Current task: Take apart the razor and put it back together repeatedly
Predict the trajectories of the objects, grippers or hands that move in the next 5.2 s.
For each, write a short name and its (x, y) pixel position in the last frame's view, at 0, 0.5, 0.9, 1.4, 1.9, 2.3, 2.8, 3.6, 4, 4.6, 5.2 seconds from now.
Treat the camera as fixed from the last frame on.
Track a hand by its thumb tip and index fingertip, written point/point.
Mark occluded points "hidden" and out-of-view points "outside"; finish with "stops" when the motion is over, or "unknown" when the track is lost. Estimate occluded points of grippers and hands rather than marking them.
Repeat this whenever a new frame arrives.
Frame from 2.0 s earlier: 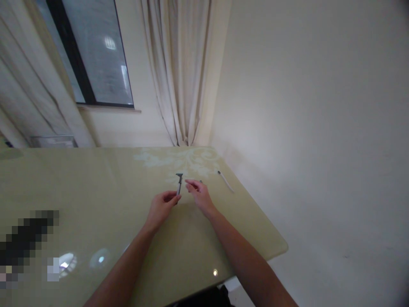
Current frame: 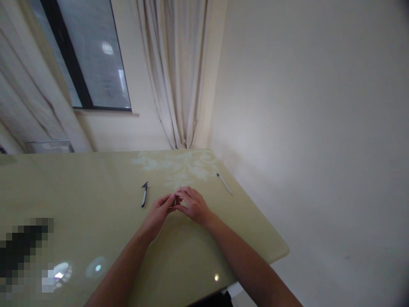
black and silver razor handle: (144, 196) (144, 196) (144, 196) (144, 196) (144, 196) (144, 196) (144, 196) (144, 196) (144, 196) (145, 196) (147, 188)
green and black razor cartridge: (175, 201) (122, 200) (125, 199) (128, 200) (132, 197) stops
green and black razor cartridge: (144, 184) (144, 184) (144, 184) (144, 184) (144, 184) (144, 184) (144, 184) (144, 184) (144, 184) (144, 185) (145, 175)
white toothbrush with dark bristles: (225, 183) (224, 182) (225, 182) (194, 185) (162, 191) stops
left hand: (176, 195)/(180, 197) (124, 193)/(127, 193) (123, 195)/(126, 191) (130, 202)/(127, 201) (133, 199)/(131, 199) (135, 199)/(132, 198) (134, 196)/(131, 195) (179, 210)/(174, 220) (170, 202)/(171, 206) (147, 200)/(141, 204) (151, 196)/(148, 201)
right hand: (173, 208)/(173, 195) (220, 176)/(223, 173) (225, 184)/(228, 180) (198, 190)/(194, 186) (160, 198)/(158, 194) (157, 203)/(156, 200) (160, 196)/(161, 191) (186, 189)/(190, 194) (189, 186)/(191, 192) (192, 186)/(191, 191) (189, 188)/(188, 193)

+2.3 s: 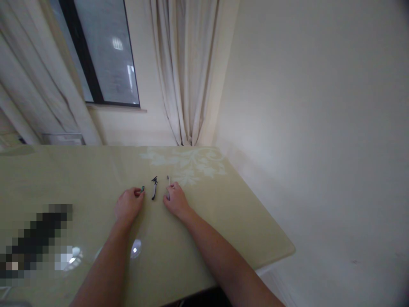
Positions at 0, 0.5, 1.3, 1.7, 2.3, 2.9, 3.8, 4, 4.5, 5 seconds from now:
black and silver razor handle: (155, 189) (155, 189) (155, 189) (155, 189) (155, 189) (157, 182) (196, 197) stops
green and black razor cartridge: (154, 178) (154, 178) (154, 178) (154, 178) (154, 179) (155, 170) (189, 193) (187, 198) stops
left hand: (144, 192)/(141, 191) (144, 189)/(141, 188) (186, 204)/(181, 214) (177, 196)/(178, 200) (156, 193)/(150, 197) (160, 189)/(157, 194) (186, 195)/(185, 182) (192, 203)/(192, 190) stops
right hand: (165, 196)/(164, 193) (168, 191)/(169, 186) (193, 185)/(198, 190) (197, 182)/(198, 188) (199, 182)/(197, 187) (196, 184)/(195, 189) (192, 192)/(190, 202) (192, 194)/(191, 208) stops

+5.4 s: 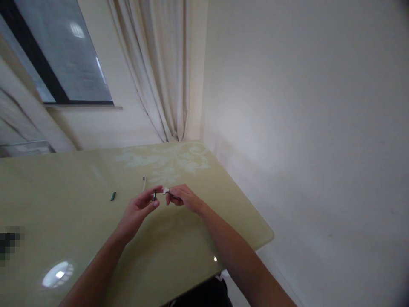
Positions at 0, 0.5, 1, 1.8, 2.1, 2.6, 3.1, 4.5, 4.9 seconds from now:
black and silver razor handle: (173, 195) (198, 176) (200, 178) (186, 184) (177, 189) (172, 194) stops
green and black razor cartridge: (113, 196) (113, 196) (113, 196) (113, 197) (112, 194) (157, 198) (161, 197) (162, 201) (154, 192)
green and black razor cartridge: (155, 196) (184, 178) stops
left hand: (161, 200)/(162, 187) (187, 183)/(186, 176) (190, 183)/(187, 173) (121, 199)/(118, 192) (123, 193)/(119, 191) (166, 201)/(164, 191) (163, 200)/(163, 184) (169, 205)/(169, 190) (162, 197)/(164, 187)
right hand: (170, 189)/(168, 204) (199, 167)/(192, 176) (202, 168)/(197, 175) (185, 174)/(181, 187) (172, 185)/(172, 196) (164, 199)/(162, 201) (166, 199)/(169, 198) (166, 198)/(166, 199) (173, 186)/(165, 199)

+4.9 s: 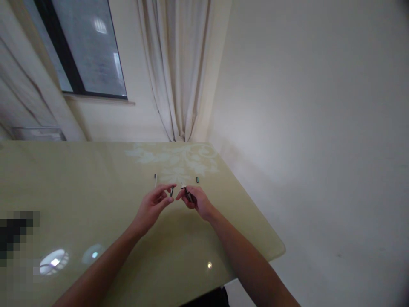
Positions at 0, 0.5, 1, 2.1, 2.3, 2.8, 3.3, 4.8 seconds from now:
black and silver razor handle: (189, 194) (182, 200) (180, 199) (180, 199) (180, 198) (180, 199) (180, 200) (182, 198)
right hand: (186, 187)/(177, 200) (180, 195)/(175, 208) (180, 196)/(177, 209) (179, 198)/(185, 210) (180, 197)/(185, 209) (180, 197)/(184, 210) (178, 199)/(186, 211) (176, 202)/(182, 208)

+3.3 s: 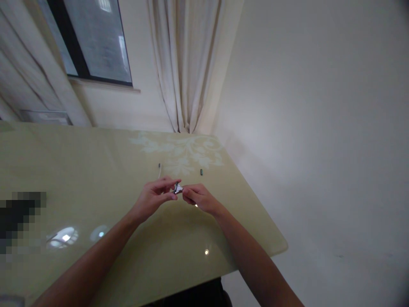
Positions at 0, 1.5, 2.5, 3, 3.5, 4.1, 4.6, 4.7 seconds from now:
black and silver razor handle: (184, 191) (187, 189) (214, 169) (211, 172) stops
green and black razor cartridge: (176, 188) (176, 186) (211, 162) (209, 164) stops
green and black razor cartridge: (201, 172) (201, 172) (201, 172) (201, 172) (201, 172) (198, 172) (177, 185) (171, 186)
white toothbrush with dark bristles: (159, 175) (159, 175) (158, 178) (159, 178) (201, 170) (223, 166) (202, 170) (194, 174)
left hand: (179, 196)/(181, 181) (178, 193)/(179, 180) (165, 185)/(155, 191) (158, 186)/(154, 194) (192, 185)/(188, 192) (200, 175)/(198, 169) (180, 187)/(177, 177) (175, 190)/(171, 179)
right hand: (183, 190)/(189, 202) (180, 192)/(185, 199) (212, 170)/(211, 173) (210, 172)/(212, 173) (194, 169)/(188, 177) (223, 161)/(215, 171) (198, 169)/(194, 180) (188, 175)/(185, 185)

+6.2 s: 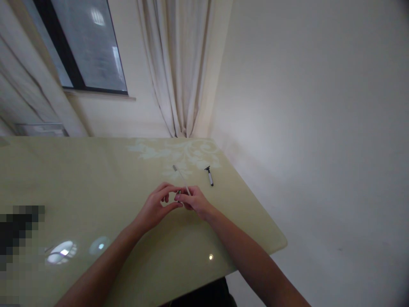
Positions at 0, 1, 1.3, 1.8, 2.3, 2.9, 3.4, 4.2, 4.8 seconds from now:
green and black razor cartridge: (179, 197) (164, 184) stops
left hand: (181, 201)/(182, 189) (167, 188)/(165, 180) stops
right hand: (175, 196)/(176, 199) (185, 188)/(179, 193) (183, 189)/(179, 192) (183, 188)/(180, 191) (183, 187)/(179, 189) (184, 186)/(182, 190) (184, 188)/(183, 193) stops

